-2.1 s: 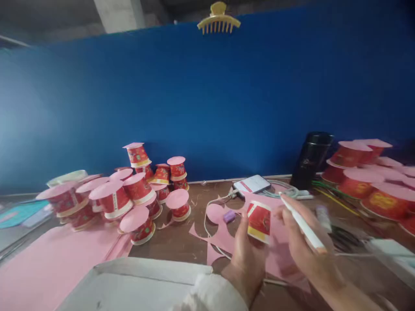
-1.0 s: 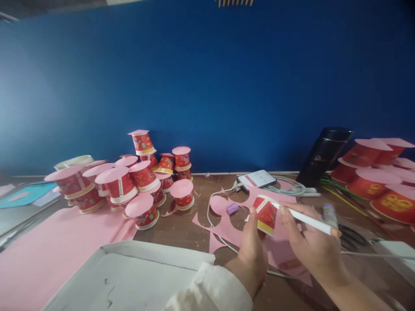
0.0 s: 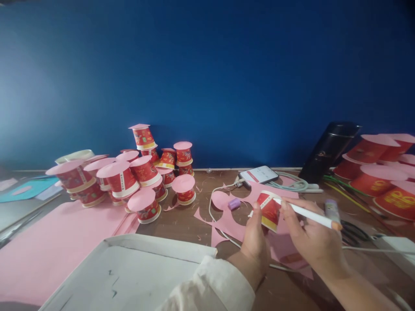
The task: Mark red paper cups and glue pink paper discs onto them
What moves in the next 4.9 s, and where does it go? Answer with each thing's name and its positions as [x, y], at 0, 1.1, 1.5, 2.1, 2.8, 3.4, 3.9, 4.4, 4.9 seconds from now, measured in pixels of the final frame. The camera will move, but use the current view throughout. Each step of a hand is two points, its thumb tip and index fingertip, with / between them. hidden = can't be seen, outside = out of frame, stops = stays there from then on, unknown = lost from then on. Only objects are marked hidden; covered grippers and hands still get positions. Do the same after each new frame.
white marker with orange end: [308, 214] [307, 215] [306, 215] [304, 216] [324, 217] [314, 213] [312, 214] stops
right hand: [284, 206]/[283, 203] [283, 207]/[282, 203] [282, 206]/[281, 204] [280, 209]/[279, 206] [293, 205]/[292, 201] [289, 205]/[289, 203] [286, 205]/[286, 203] stops

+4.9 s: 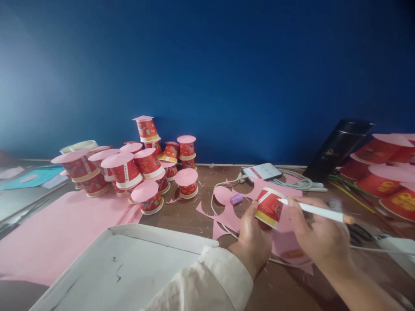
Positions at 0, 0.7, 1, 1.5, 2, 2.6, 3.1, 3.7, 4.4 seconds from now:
white marker with orange end: [316, 210] [313, 211] [311, 211] [308, 213] [307, 214] [308, 212] [307, 212] [327, 217] [318, 212]
left hand: [256, 199]/[268, 196] [255, 197]/[268, 196] [255, 197]/[269, 195] [254, 199]/[267, 196] [258, 200]/[267, 199] [255, 199]/[267, 197] [255, 196]/[263, 194] [270, 203]/[266, 198] [273, 206]/[272, 198]
right hand: [290, 203]/[292, 201] [287, 203]/[288, 203] [287, 204]/[287, 204] [284, 205]/[284, 207] [283, 207]/[281, 202] [283, 205]/[282, 203] [283, 205]/[283, 205] [296, 205]/[294, 198] [293, 204]/[291, 198]

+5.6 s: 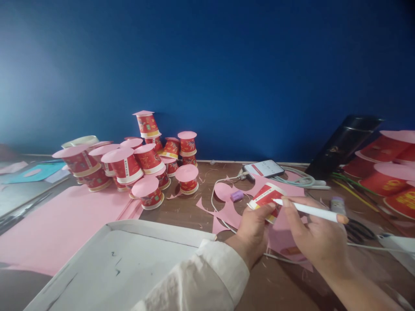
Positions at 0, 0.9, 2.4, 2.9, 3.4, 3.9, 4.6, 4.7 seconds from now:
red paper cup: [267, 201] [267, 202] [273, 205] [276, 206] [271, 204] stops
white marker with orange end: [311, 210] [313, 209] [318, 199] [308, 199] [318, 213] [316, 212] [309, 212] [308, 213]
right hand: [285, 202]/[283, 202] [290, 201]/[288, 198] [304, 193]/[304, 181] [289, 192]/[287, 188] [299, 202]/[299, 182] [294, 201]/[296, 199] [288, 202]/[292, 203] [286, 202]/[289, 205]

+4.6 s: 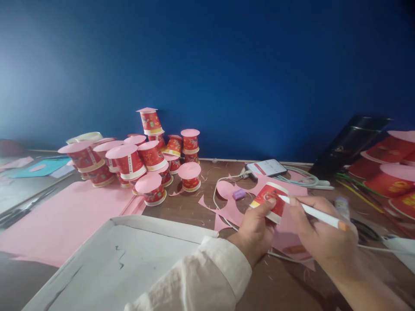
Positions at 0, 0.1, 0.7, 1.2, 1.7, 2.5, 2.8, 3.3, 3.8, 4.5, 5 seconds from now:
white marker with orange end: [313, 212] [312, 212] [329, 215] [319, 212] [317, 212] [326, 216] [336, 212] [327, 209] stops
right hand: [292, 201]/[295, 202] [290, 201]/[293, 203] [299, 201]/[300, 201] [296, 200]/[298, 202] [294, 200]/[297, 203] [298, 202]/[300, 202] [306, 197]/[309, 199] [303, 198]/[304, 199] stops

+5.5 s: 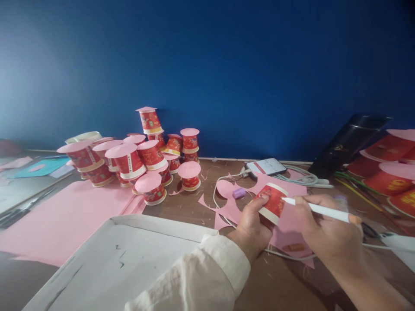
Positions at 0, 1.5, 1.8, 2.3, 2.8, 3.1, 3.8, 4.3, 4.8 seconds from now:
white marker with orange end: [322, 210] [315, 212] [315, 211] [317, 212] [322, 213] [327, 209] [321, 210] [325, 212] [318, 201]
right hand: [297, 198]/[298, 201] [291, 200]/[292, 202] [291, 200]/[293, 204] [294, 200]/[295, 205] [298, 201]/[299, 203] [302, 197]/[303, 197] [297, 199]/[298, 205] [300, 199]/[299, 199] [298, 189]/[288, 184]

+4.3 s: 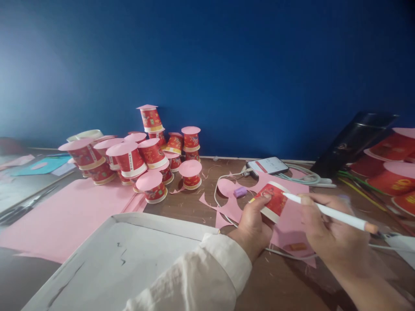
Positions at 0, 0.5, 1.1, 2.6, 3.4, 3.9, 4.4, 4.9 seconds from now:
red paper cup: [272, 201] [278, 202] [282, 202] [273, 200] [273, 200] [272, 200] [274, 197] [290, 198]
white marker with orange end: [329, 212] [321, 200] [308, 196] [322, 209] [323, 209] [324, 209] [328, 199] hidden
left hand: [271, 195]/[269, 192] [274, 196]/[277, 192] [290, 201]/[287, 193] [288, 201]/[282, 194] [280, 198]/[278, 192] [278, 198]/[276, 192] [281, 197]/[278, 190] [287, 198]/[294, 198]
right hand: [303, 199]/[302, 199] [301, 188]/[291, 183] [299, 189]/[292, 184] [300, 200]/[295, 195] [301, 200]/[295, 195] [301, 200]/[295, 196] [308, 190]/[309, 180] [306, 186]/[290, 182]

